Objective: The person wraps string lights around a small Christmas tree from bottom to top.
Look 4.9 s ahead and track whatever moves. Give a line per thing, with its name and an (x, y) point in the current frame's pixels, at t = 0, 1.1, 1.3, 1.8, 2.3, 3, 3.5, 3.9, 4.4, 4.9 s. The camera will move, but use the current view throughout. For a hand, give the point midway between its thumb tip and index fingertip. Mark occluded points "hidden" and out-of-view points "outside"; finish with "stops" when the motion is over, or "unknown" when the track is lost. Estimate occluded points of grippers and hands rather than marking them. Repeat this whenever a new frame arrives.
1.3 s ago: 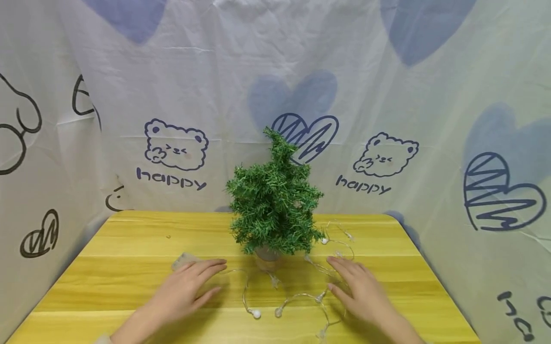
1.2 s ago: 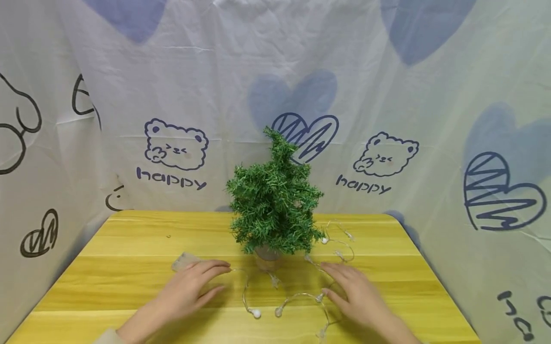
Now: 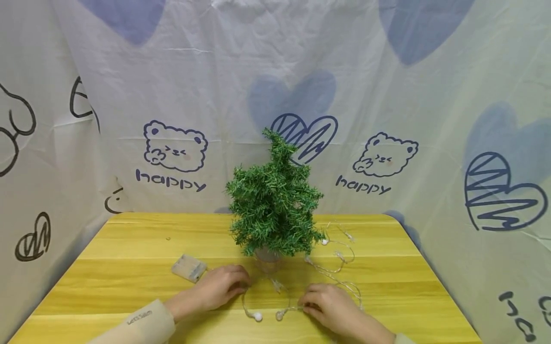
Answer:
white string lights with battery box: (288, 301) (287, 292) (288, 291) (288, 282) (296, 265) (292, 250) (294, 249) (292, 247) (295, 244) (298, 243)
left hand: (248, 281) (240, 295) (239, 292) (231, 267) (211, 251) (201, 228) (208, 215) (211, 212) (226, 218) (227, 214)
right hand: (298, 300) (306, 290) (309, 286) (323, 269) (349, 250) (356, 246) (346, 245) (344, 240) (341, 244) (347, 242)

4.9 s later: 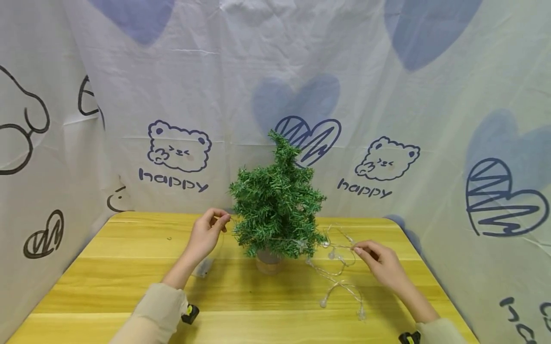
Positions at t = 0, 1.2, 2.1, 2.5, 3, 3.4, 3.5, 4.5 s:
white string lights with battery box: (300, 245) (302, 235) (310, 233) (310, 231) (315, 217) (313, 210) (314, 210) (295, 197)
left hand: (229, 215) (228, 215) (222, 213) (224, 212) (230, 207) (230, 168) (235, 159) (281, 143)
right hand: (349, 245) (344, 199) (377, 210) (372, 201) (345, 177) (328, 162) (323, 159) (300, 143)

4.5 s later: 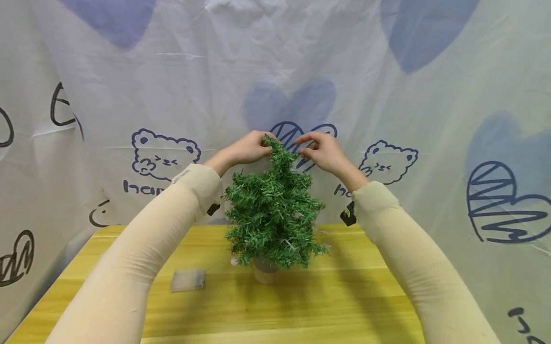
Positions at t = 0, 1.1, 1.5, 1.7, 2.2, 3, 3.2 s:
white string lights with battery box: (291, 205) (290, 205) (290, 206) (290, 205) (293, 195) (292, 197) (290, 191)
left hand: (275, 149) (275, 150) (274, 152) (272, 150) (265, 150) (255, 160) (260, 152)
right hand: (295, 148) (292, 150) (301, 170) (305, 169) (326, 169) (318, 138) (303, 127)

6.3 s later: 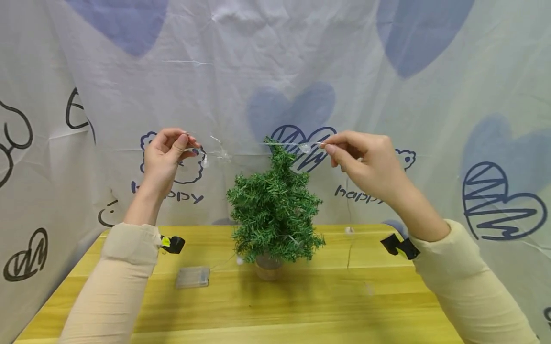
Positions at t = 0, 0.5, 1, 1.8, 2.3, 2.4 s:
white string lights with battery box: (280, 158) (275, 203) (272, 220) (289, 224) (294, 219) (294, 217)
left hand: (191, 137) (187, 176) (206, 204) (250, 210) (278, 165) (285, 155)
right hand: (319, 153) (302, 200) (330, 210) (367, 182) (354, 160) (350, 157)

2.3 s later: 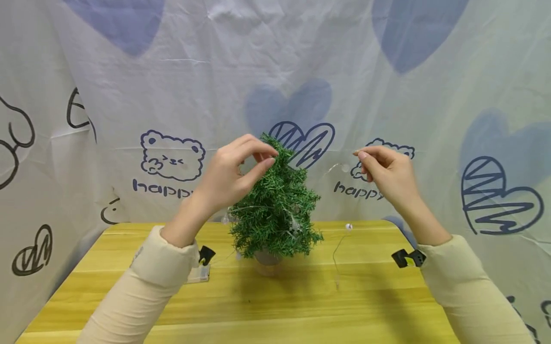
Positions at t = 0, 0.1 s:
left hand: (274, 161) (281, 152)

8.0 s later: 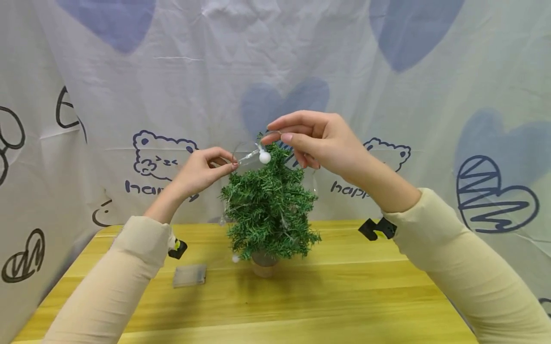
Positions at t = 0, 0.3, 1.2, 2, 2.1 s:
white string lights with battery box: (265, 182) (267, 188) (281, 191) (289, 190) (289, 190)
left hand: (237, 165) (237, 162) (295, 160) (318, 163) (316, 159)
right hand: (274, 135) (277, 143) (310, 154) (324, 152) (326, 155)

